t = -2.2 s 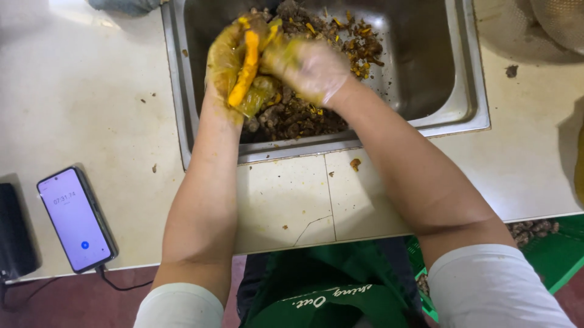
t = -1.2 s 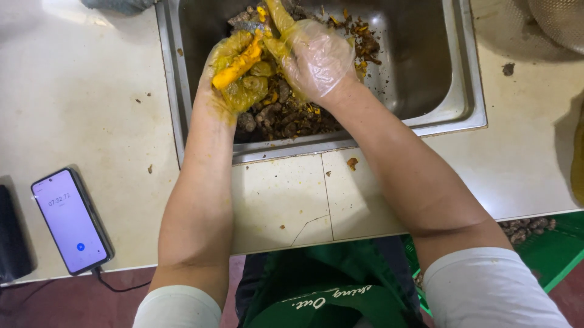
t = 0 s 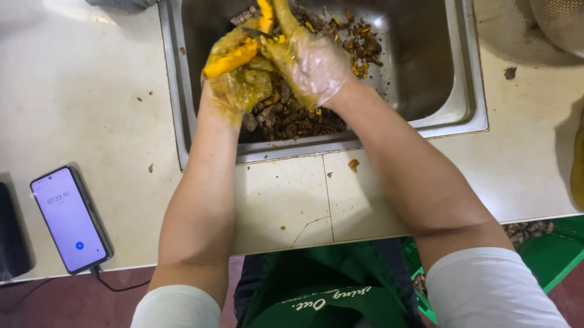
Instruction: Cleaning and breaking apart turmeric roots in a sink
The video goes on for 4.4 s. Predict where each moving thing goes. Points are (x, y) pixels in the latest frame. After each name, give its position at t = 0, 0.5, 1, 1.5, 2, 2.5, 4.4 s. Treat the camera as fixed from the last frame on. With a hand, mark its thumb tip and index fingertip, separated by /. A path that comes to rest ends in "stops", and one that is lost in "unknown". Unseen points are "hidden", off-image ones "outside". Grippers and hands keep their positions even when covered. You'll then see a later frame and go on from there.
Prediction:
peeled orange turmeric root: (243, 53) (248, 54) (246, 52) (247, 54) (255, 51) (253, 53) (286, 45)
small knife: (265, 37) hidden hidden hidden (317, 95) hidden (288, 11)
left hand: (255, 31)/(264, 25) (254, 34)/(266, 47) (248, 35)/(261, 48) (254, 30)/(269, 41) (257, 29)/(268, 45) (258, 33)/(267, 39) (286, 41)/(273, 3)
right hand: (264, 43)/outside (293, 32)/(287, 19) (302, 29)/(289, 19) (293, 24)/(278, 6) (304, 16)/(299, 37) (293, 21)/(280, 6) (288, 29)/(305, 16)

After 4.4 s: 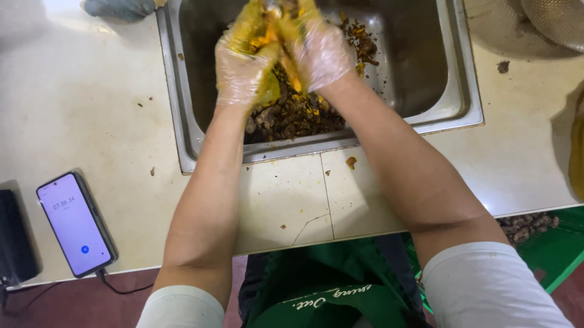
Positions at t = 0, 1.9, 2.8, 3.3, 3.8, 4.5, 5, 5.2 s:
peeled orange turmeric root: (278, 47) (276, 18) (283, 40) (274, 54) (275, 52) (278, 51) (274, 52) (272, 53)
small knife: (279, 15) hidden (337, 91) (278, 20) (276, 18) (272, 15) hidden hidden
left hand: (278, 44)/(264, 7) (289, 47)/(272, 7) (286, 47)/(269, 10) (263, 28)/(257, 9) (262, 31)/(261, 21) (263, 25)/(264, 15) (262, 26)/(260, 17) (259, 26)/(258, 18)
right hand: (280, 32)/(296, 19) (283, 27)/(283, 3) (320, 9)/(315, 15) (278, 35)/(285, 16) (295, 7)/(278, 14) (292, 2)/(274, 30) (283, 20)/(284, 32) (283, 10)/(267, 18)

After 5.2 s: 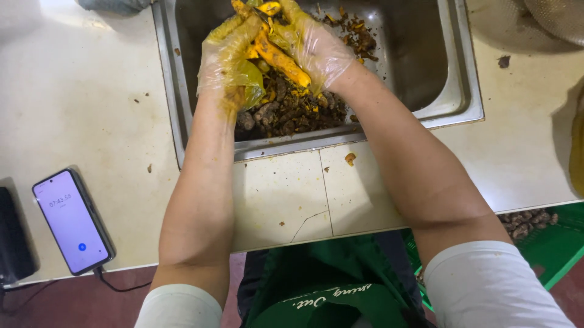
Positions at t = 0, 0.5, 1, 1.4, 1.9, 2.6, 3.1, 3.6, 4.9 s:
peeled orange turmeric root: (270, 49) (274, 49) (257, 45) (257, 43) (269, 39) (257, 11) (243, 11) (259, 21) (266, 30)
small knife: hidden hidden (266, 20) (261, 23) (331, 96) (326, 88) (303, 54) (281, 21) (336, 102)
left hand: (256, 22)/(256, 14) (258, 23)/(261, 21) (247, 18)/(264, 17) (245, 21)/(264, 27) (253, 19)/(267, 24) (219, 10)/(226, 9) (260, 18)/(252, 3) (259, 43)/(256, 8) (248, 55)/outside
right hand: (281, 6)/(265, 15) outside/(282, 11) (294, 45)/(278, 7) (277, 3)/(260, 15) (300, 13)/(291, 7) (288, 23)/(279, 28) (285, 24)/(281, 11) (281, 30)/(280, 13) (288, 34)/(282, 23)

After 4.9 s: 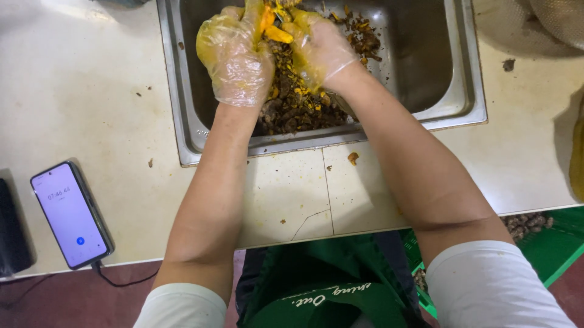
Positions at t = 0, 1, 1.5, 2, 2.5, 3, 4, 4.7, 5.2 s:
small knife: (339, 100) (283, 36) (281, 36) hidden hidden hidden hidden (348, 92) (344, 93)
left hand: (252, 50)/outside (279, 44)/(279, 16) (281, 47)/(280, 18) (281, 56)/(282, 38) (285, 51)/(289, 34) (283, 47)/(289, 35) (285, 53)/(293, 30) (263, 23)/(265, 25) (259, 22)/(263, 25)
right hand: (294, 30)/(287, 19) (285, 40)/(292, 5) (287, 43)/(290, 4) (289, 37)/outside (292, 31)/(291, 1) (290, 29)/outside (293, 17)/(290, 5) (299, 16)/(292, 17) (307, 16)/(300, 45)

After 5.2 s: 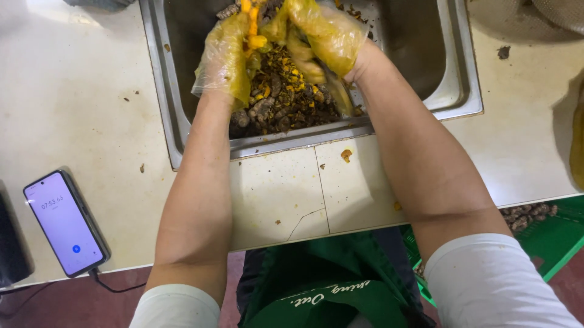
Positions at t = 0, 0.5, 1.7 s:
left hand: (245, 17)/(249, 20) (248, 26)/(251, 22) (258, 28)/(263, 41)
right hand: (292, 9)/(287, 40) (275, 9)/(277, 3) (269, 7)/(270, 7)

